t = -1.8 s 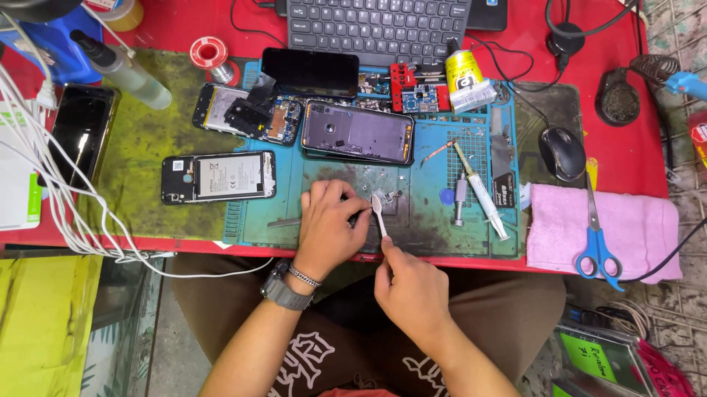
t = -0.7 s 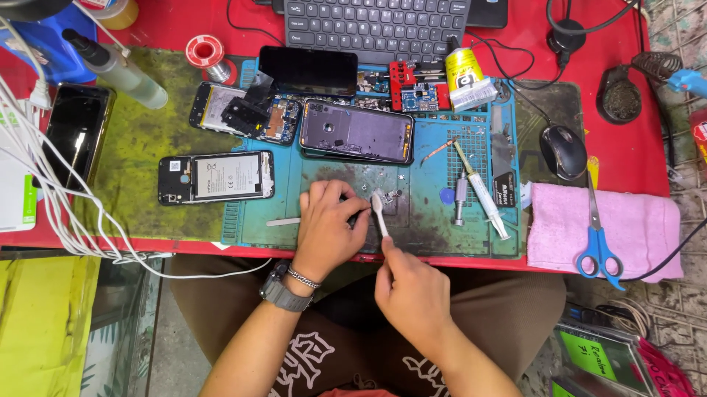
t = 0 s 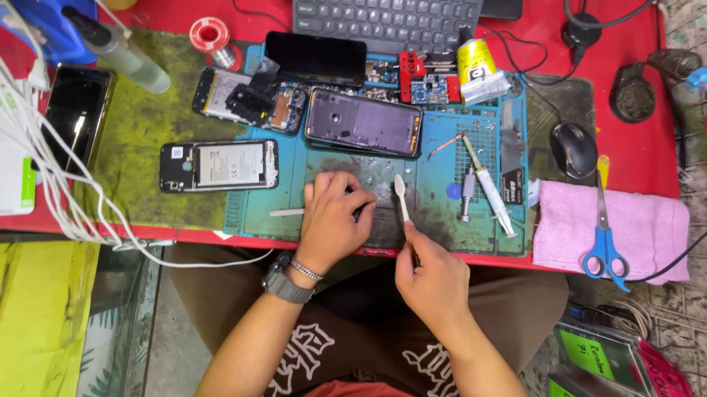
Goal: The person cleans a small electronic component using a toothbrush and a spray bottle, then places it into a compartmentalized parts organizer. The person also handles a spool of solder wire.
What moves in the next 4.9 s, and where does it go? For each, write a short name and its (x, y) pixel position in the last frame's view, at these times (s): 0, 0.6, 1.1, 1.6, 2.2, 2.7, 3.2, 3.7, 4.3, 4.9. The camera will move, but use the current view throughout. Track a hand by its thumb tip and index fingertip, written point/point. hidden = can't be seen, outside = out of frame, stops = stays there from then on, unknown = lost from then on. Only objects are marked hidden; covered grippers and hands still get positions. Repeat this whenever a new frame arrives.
white and purple toothbrush: (408, 222) (401, 224) (399, 224) (394, 227) (408, 234) (404, 233) (413, 227) (415, 231) (441, 232) (556, 220)
right hand: (410, 244)/(402, 230) (404, 246)/(396, 228) (399, 245)/(392, 228) (396, 252)/(389, 236) (416, 262)/(407, 238) (409, 256)/(402, 235) (416, 252)/(409, 235) (420, 257)/(414, 234) (447, 261)/(440, 238) (561, 237)/(573, 222)

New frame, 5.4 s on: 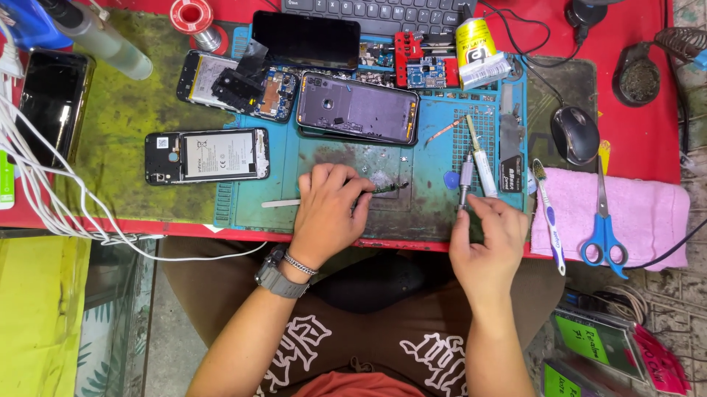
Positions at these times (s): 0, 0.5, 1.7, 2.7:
small green circuit board: (388, 189) (386, 211) (405, 188) (397, 178)
left hand: (368, 197)/(370, 191) (374, 210)/(377, 210) (378, 213)/(384, 186) (382, 210)/(387, 182)
right hand: (466, 212)/(469, 198) (391, 217)/(388, 214) (426, 197)/(427, 184) (415, 184)/(414, 176)

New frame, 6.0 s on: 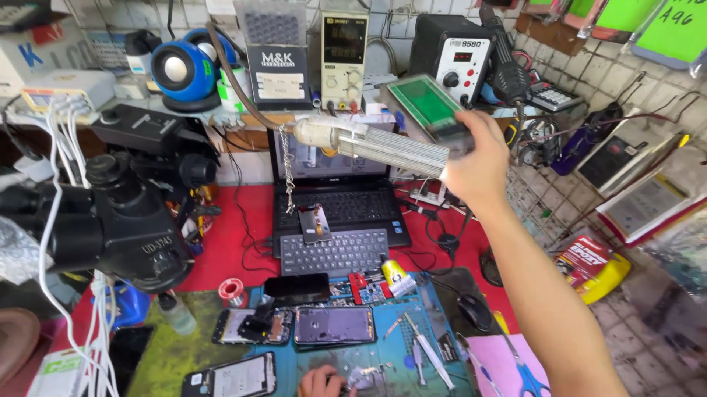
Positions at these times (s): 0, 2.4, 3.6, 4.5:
left hand: (354, 387)/(345, 385) (280, 394)/(322, 377) outside outside
right hand: (434, 154)/(455, 117) (405, 221)/(417, 207) outside outside

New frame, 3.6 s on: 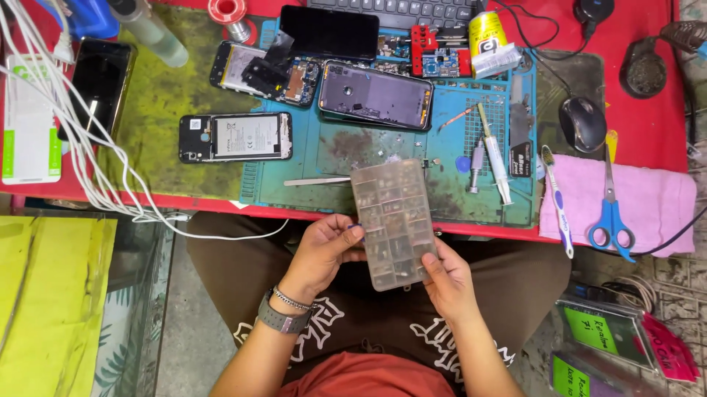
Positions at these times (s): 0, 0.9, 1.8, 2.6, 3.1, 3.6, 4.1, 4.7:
clear plastic compartment organizer: (393, 224) (395, 235) (365, 242) (372, 240) (372, 248) (374, 255) stops
metal tweezers: (318, 181) (318, 181) (318, 181) (318, 181) (318, 181) (318, 181) (329, 179) (383, 193)
left hand: (362, 227)/(358, 228) (364, 245)/(360, 246) (334, 245)/(328, 223) (337, 249)/(343, 241) (331, 257)/(342, 249) (334, 264)/(344, 257) (348, 261)/(348, 274) (346, 263)/(355, 259)
right hand: (427, 253)/(419, 227) (386, 289)/(434, 233) (465, 283)/(438, 275) (482, 255)/(472, 249) (467, 255)/(462, 254) (404, 183)/(397, 176) (348, 182)/(346, 180) (374, 164)/(364, 151)

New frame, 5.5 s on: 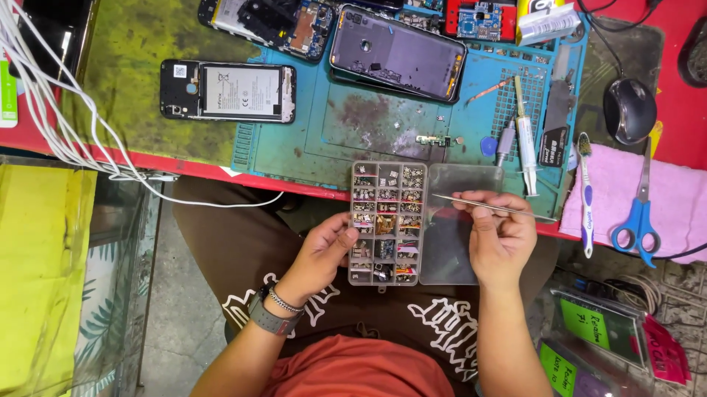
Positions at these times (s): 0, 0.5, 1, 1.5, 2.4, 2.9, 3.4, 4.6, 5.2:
metal tweezers: (492, 206) (489, 214) (491, 214) (489, 213) (402, 210) (406, 200) (431, 196) (410, 189) (431, 170)
right hand: (480, 206)/(493, 203) (481, 216)/(491, 213) (485, 217)/(492, 211) (483, 216)/(491, 209) (387, 203)/(394, 199) (401, 198)/(407, 192) (423, 197)/(431, 195) (410, 190)/(416, 185) (432, 172)/(430, 171)

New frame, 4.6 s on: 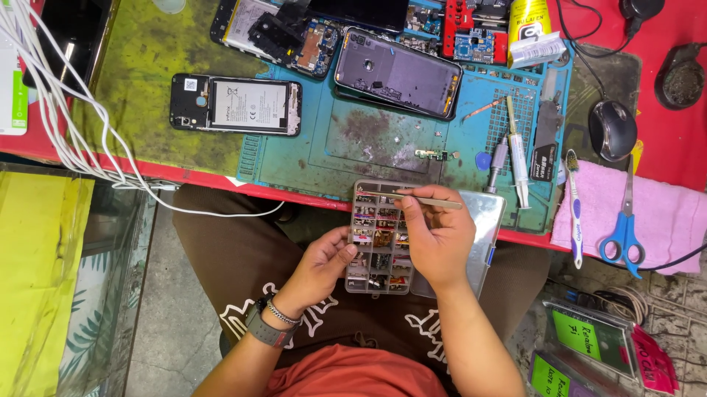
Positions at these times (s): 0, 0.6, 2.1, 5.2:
clear plastic compartment organizer: (384, 237) (385, 238) (411, 262) hidden
metal tweezers: (411, 198) (432, 180) hidden hidden
left hand: (351, 243)/(362, 229) (347, 246)/(357, 233) (372, 265)/(389, 259) (368, 155)/(358, 150)
right hand: (411, 200)/(417, 194) (432, 182)/(431, 182) (422, 270)/(420, 251) unknown

